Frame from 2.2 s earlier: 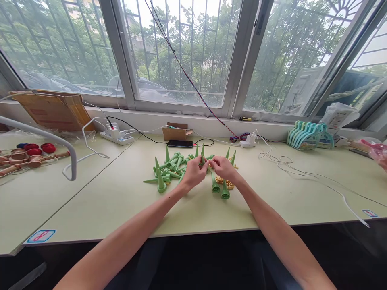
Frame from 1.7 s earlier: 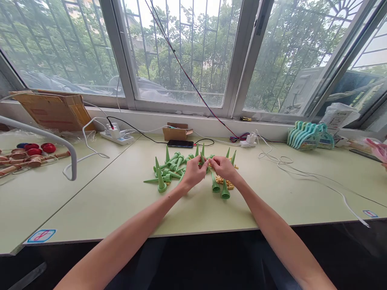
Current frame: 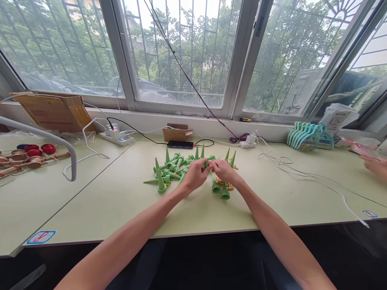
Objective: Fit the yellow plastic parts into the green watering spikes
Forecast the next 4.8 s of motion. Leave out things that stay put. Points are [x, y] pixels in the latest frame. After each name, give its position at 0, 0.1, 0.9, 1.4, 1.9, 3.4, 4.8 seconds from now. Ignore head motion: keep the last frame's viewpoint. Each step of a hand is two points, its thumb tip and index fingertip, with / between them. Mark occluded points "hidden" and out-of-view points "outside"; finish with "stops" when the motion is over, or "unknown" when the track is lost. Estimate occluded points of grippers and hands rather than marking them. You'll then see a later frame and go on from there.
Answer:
green watering spike: [206, 164] [206, 164] [207, 163] [214, 156] [229, 144] [230, 148] [232, 142]
left hand: [211, 166]/[208, 171] [211, 165]/[208, 170] [207, 170]/[209, 165] [209, 167]/[208, 161] [209, 168]/[209, 163] stops
right hand: [210, 162]/[215, 170] [210, 161]/[216, 170] [204, 164]/[212, 170] [212, 156]/[210, 159] [232, 145]/[229, 144] [235, 143]/[231, 147] [232, 145]/[232, 139]

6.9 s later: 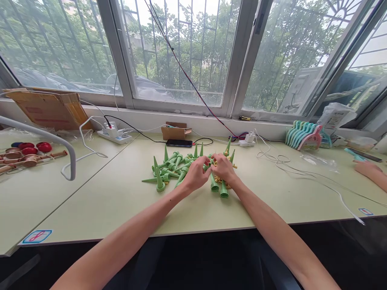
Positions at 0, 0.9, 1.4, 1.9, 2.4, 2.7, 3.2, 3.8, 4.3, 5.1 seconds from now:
green watering spike: [211, 162] [212, 161] [212, 159] [211, 157] [203, 154] [203, 154] [202, 153] [205, 155] [206, 156] [204, 158]
left hand: [210, 168]/[210, 165] [210, 169]/[210, 166] [210, 168]/[211, 165] [210, 161]/[207, 159] [206, 157]/[202, 154] [208, 159]/[204, 156] [207, 157]/[203, 159] [211, 161]/[205, 164] [213, 163]/[206, 168] [214, 164]/[209, 168]
right hand: [214, 165]/[211, 160] [212, 163]/[213, 160] [214, 163]/[214, 161] [212, 158]/[214, 158] [206, 166]/[208, 163] [206, 166]/[208, 163] [213, 161]/[212, 158] [215, 166]/[211, 162] [217, 164]/[212, 163] [217, 168]/[219, 168]

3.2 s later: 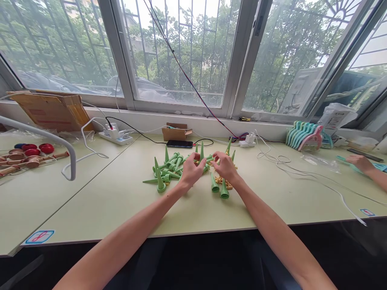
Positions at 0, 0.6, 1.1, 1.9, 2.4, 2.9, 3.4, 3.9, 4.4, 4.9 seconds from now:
green watering spike: [202, 154] [205, 155] [206, 157] [204, 159] [203, 159] [209, 160] stops
left hand: [207, 158]/[203, 160] [211, 162]/[206, 165] [214, 164]/[207, 168] [215, 164]/[209, 169] [215, 164]/[207, 167] stops
right hand: [213, 161]/[212, 158] [215, 167]/[212, 163] [218, 165]/[213, 163] [217, 168]/[219, 169] [217, 172]/[220, 171] [218, 174]/[219, 170] [217, 174]/[219, 170] [216, 174]/[214, 169] [218, 168]/[215, 167] [218, 172]/[214, 169]

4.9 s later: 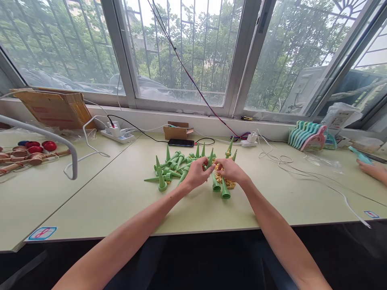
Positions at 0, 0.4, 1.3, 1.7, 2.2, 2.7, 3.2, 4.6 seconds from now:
green watering spike: [210, 159] [209, 157] [208, 158] [205, 158] [201, 155] stops
small yellow plastic valve: [216, 164] [216, 164] [214, 163] [213, 163] [211, 158] stops
left hand: [217, 166]/[207, 169] [217, 163]/[208, 165] [214, 157]/[211, 164] [210, 157]/[209, 163] [207, 156]/[206, 159] [206, 157]/[203, 158] stops
right hand: [219, 171]/[215, 168] [220, 173]/[214, 169] [218, 172]/[213, 168] [218, 168]/[213, 167] [213, 159]/[211, 162] [211, 156]/[212, 158] [210, 157]/[212, 158] [210, 158]/[214, 163]

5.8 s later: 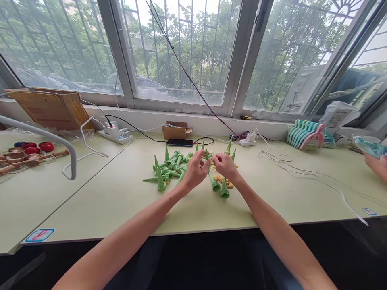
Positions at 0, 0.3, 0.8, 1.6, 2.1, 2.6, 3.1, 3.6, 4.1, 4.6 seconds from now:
left hand: [210, 160]/[210, 157] [208, 156]/[205, 154] [207, 153]/[205, 157] [212, 158]/[207, 155] [212, 163]/[210, 156] [211, 162]/[210, 155] [206, 153]/[204, 152] [203, 151]/[203, 159] [210, 154]/[203, 158] [213, 158]/[204, 156]

